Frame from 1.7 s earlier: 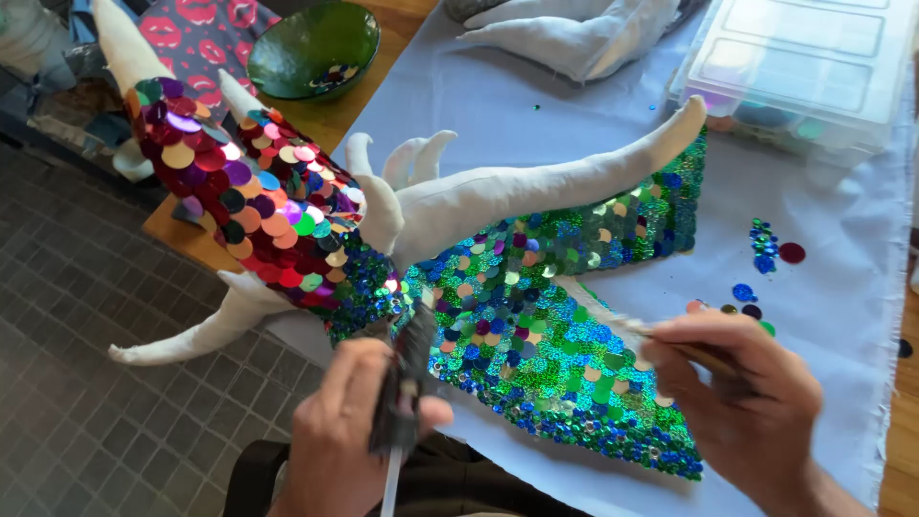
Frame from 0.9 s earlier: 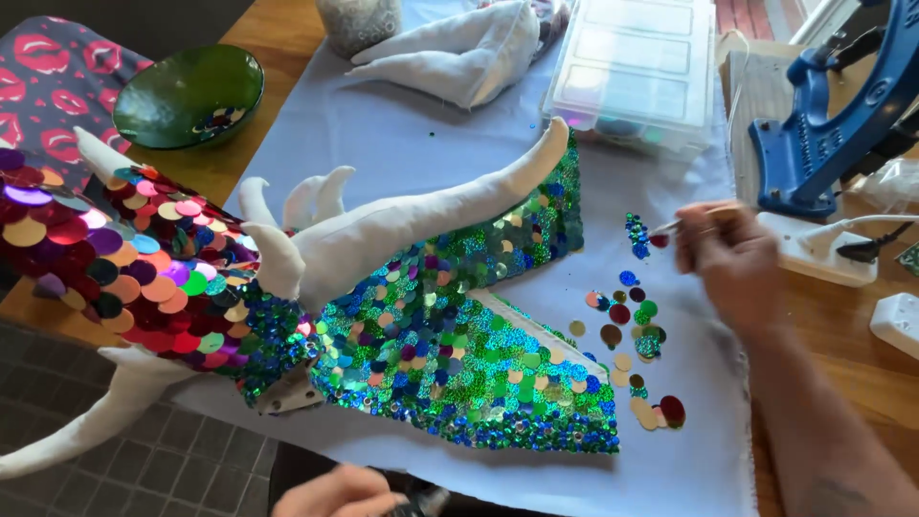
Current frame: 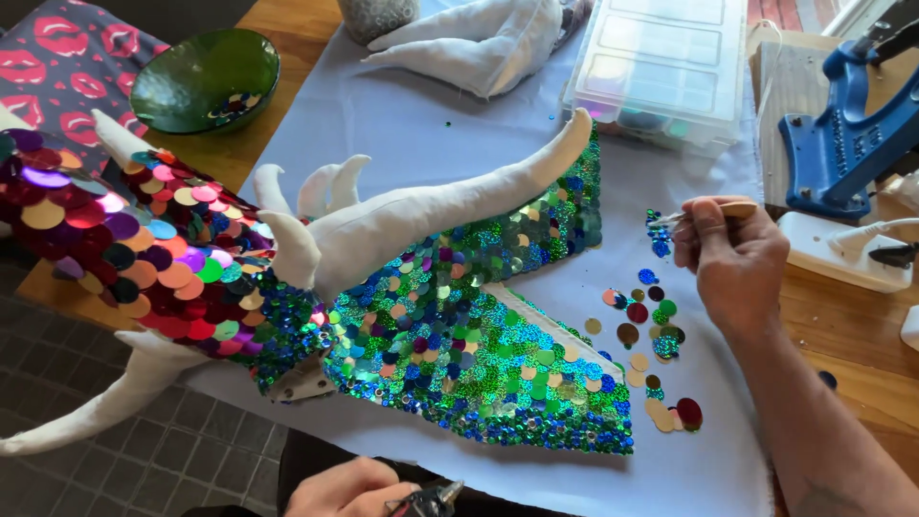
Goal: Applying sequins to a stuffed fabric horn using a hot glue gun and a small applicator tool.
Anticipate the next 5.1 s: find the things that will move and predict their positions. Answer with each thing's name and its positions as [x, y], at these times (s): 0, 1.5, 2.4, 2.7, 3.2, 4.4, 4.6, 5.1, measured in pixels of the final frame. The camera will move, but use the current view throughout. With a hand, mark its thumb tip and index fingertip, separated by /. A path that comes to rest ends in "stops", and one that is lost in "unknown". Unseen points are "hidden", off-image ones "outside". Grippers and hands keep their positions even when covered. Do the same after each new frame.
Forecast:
black hot glue gun: [424, 504] [334, 506] [343, 505] [348, 504] [347, 503] [337, 367] stops
small wooden applicator tool: [701, 214] [372, 290] [375, 291] [372, 290] [370, 297] [437, 281] stops
left hand: [404, 507]/[417, 513] outside/[364, 456] outside/[374, 455] outside/[376, 454] outside/[375, 459] [388, 372]/[306, 396] [381, 371]/[301, 400] [377, 372]/[300, 402]
right hand: [697, 204]/[685, 211] [362, 300]/[372, 292] [363, 300]/[366, 292] [359, 299]/[360, 291] [357, 305]/[359, 299] [417, 285]/[421, 277] stops

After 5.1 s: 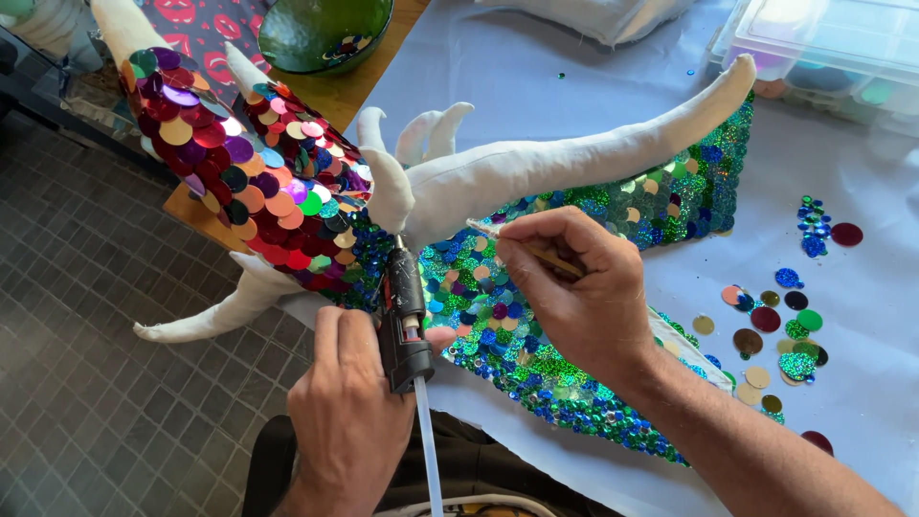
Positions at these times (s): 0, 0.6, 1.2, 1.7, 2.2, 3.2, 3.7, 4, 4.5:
black hot glue gun: [404, 316] [412, 379] [401, 443] [383, 439] [344, 420] [352, 412] [362, 407] [327, 406] [326, 380]
small wooden applicator tool: [524, 246] [532, 278] [891, 240] [866, 238] [850, 230] [861, 214] [841, 213] [586, 274] [464, 262]
left hand: [449, 332]/[372, 346] [461, 417]/[403, 367] [408, 454]/[429, 458] [381, 448]/[408, 450] [356, 425]/[383, 420] [360, 395]/[388, 418] [363, 452]/[399, 401] [330, 447]/[378, 386] [344, 423]/[376, 353]
right hand: [501, 250]/[506, 240] [525, 289]/[519, 274] [859, 223]/[862, 217] [835, 218]/[826, 232] [835, 207]/[814, 224] [836, 189]/[842, 212] [841, 184]/[813, 213] [575, 278]/[570, 270] [435, 273]/[445, 262]

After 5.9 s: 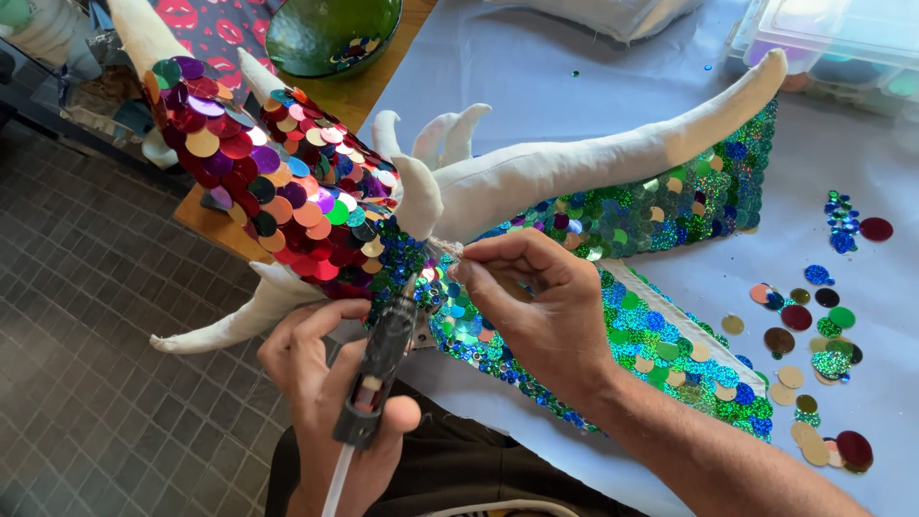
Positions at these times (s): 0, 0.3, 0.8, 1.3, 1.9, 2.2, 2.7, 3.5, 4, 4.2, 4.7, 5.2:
black hot glue gun: [378, 372] [412, 356] [404, 363] [400, 359] [621, 422] [630, 433] [613, 422] [357, 322] [338, 292] [345, 290] [351, 287] [322, 310]
small wooden applicator tool: [485, 267] [488, 261] [488, 261] [499, 257] outside [855, 301] [833, 303] [701, 279] [526, 233] [515, 227] [497, 222] [438, 221]
left hand: [408, 416]/[398, 354] [457, 383]/[403, 332] [440, 375]/[386, 318] [431, 370]/[381, 314] [579, 399]/[604, 373] [595, 417]/[613, 384] [562, 404]/[590, 376] [363, 385]/[363, 326] [338, 327]/[349, 340] [342, 324]/[344, 344] [351, 321]/[350, 334] [320, 346]/[335, 347]
right hand: [458, 269]/[465, 263] [460, 268]/[466, 263] [463, 272]/[465, 262] [481, 269]/[488, 258] [886, 252]/[864, 251] [833, 286]/[819, 294] [802, 287]/[791, 297] [682, 274]/[659, 271] [500, 232]/[487, 231] [492, 224]/[479, 224] [475, 219]/[463, 222] [410, 218]/[406, 216]

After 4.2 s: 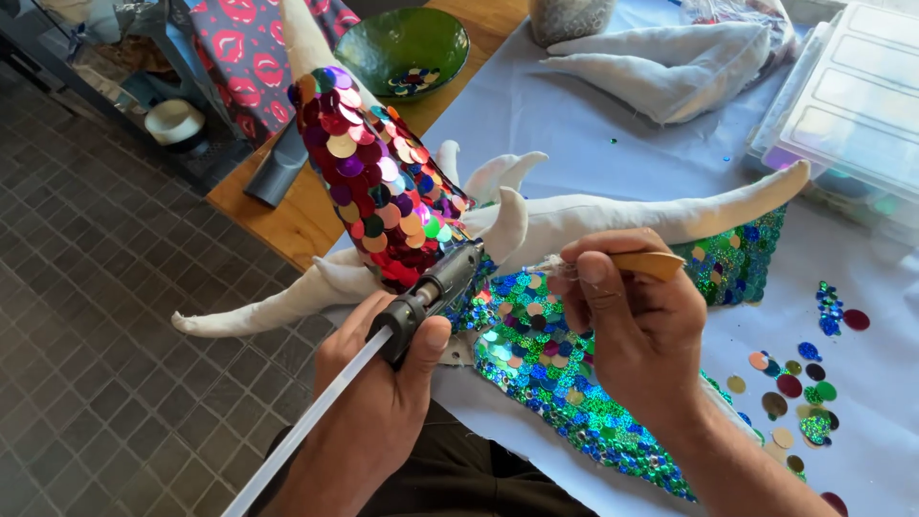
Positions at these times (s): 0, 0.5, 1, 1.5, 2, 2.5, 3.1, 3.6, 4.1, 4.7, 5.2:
black hot glue gun: [432, 294] [433, 293] [408, 310] [395, 312] [391, 313] [421, 386] [415, 408] [466, 469] [444, 474] [444, 461] [411, 455]
small wooden applicator tool: [607, 264] [590, 257] [543, 248] [510, 253] [517, 234] [553, 263] [564, 283] [596, 262] [530, 295] [680, 263] [495, 298]
left hand: [437, 325]/[414, 345] [440, 323]/[416, 337] [414, 342]/[405, 347] [395, 345]/[402, 333] [392, 347]/[392, 349] [418, 419]/[417, 410] [416, 433]/[421, 429] [471, 506]/[469, 460] outside/[449, 473] outside/[453, 450] [401, 509]/[429, 444]
right hand: [590, 258]/[570, 257] [573, 251]/[555, 252] [520, 241]/[511, 238] [485, 244]/[481, 241] [496, 236]/[485, 243] [543, 259]/[546, 259] [567, 282]/[563, 269] [615, 270]/[603, 268] [534, 298]/[521, 287] [697, 297]/[695, 293] [488, 308]/[490, 287]

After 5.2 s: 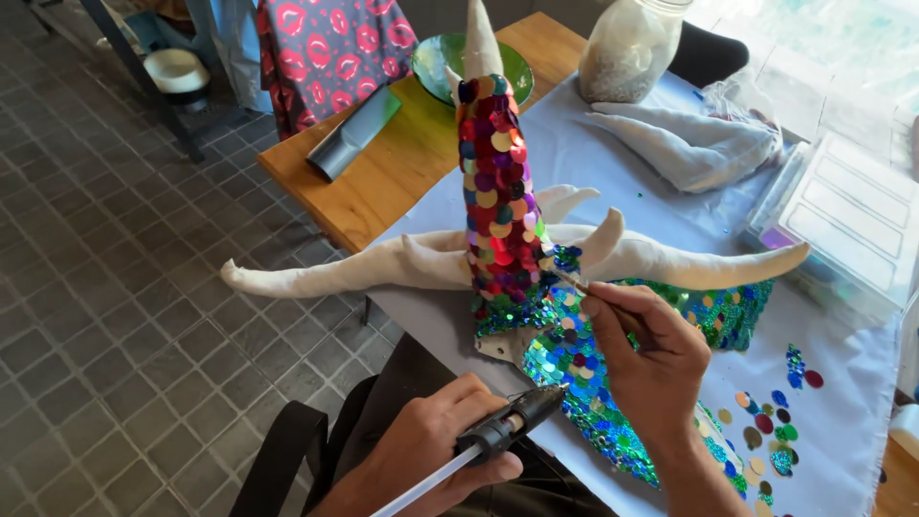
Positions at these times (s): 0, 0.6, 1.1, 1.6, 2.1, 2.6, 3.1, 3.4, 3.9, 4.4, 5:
black hot glue gun: [510, 422] [503, 417] [422, 335] [476, 180] [493, 164] [484, 185] [478, 213] [467, 249] [448, 262] [450, 257] [466, 254]
small wooden applicator tool: [596, 299] [612, 312] [653, 242] [631, 212] [634, 201] [628, 211] [639, 209] [643, 231] [648, 242] [655, 302] [611, 301]
sequined headpiece with stuffed fabric horns: [554, 276] [554, 276] [554, 276] [550, 260] [558, 251] [559, 257] [556, 269] [552, 280] [558, 284] [561, 273] [557, 268]
left hand: [518, 464]/[513, 419] [508, 459]/[506, 414] [460, 336]/[440, 320] [522, 202]/[474, 194] [541, 188]/[488, 174] [540, 209]/[493, 191] [537, 230]/[486, 206] [534, 261]/[485, 222] [512, 281]/[467, 227] [510, 272]/[477, 241] [534, 265]/[490, 243]
right hand: [588, 306]/[593, 288] [602, 312]/[608, 297] [630, 259]/[632, 230] [601, 200]/[603, 191] [605, 185]/[608, 177] [563, 234]/[609, 186] [562, 247]/[642, 179] [585, 275]/[640, 205] [597, 286]/[645, 216] [636, 303]/[638, 281] [561, 285]/[568, 266]

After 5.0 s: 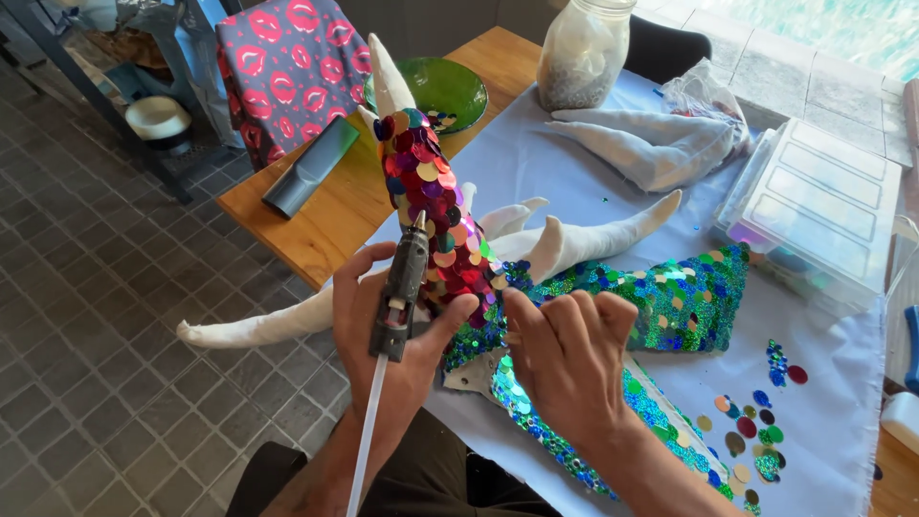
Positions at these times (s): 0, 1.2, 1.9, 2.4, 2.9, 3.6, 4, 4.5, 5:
small wooden applicator tool: [553, 327] [535, 327] [539, 341] [543, 348] [539, 355] [534, 366] [538, 356] [542, 344] [543, 342]
left hand: [469, 298]/[424, 279] [484, 299]/[413, 267] [486, 305]/[419, 281] [497, 304]/[412, 269] [489, 285]/[400, 265] [494, 294]/[404, 268] [492, 292]/[401, 268] [491, 292]/[404, 267] [490, 298]/[394, 253]
right hand: [502, 315]/[507, 295] [502, 314]/[506, 300] [509, 309]/[511, 312] [506, 312]/[513, 309] [499, 313]/[507, 300] [503, 324]/[504, 314] [501, 324]/[502, 310] [495, 316]/[504, 302] [498, 324]/[507, 294]

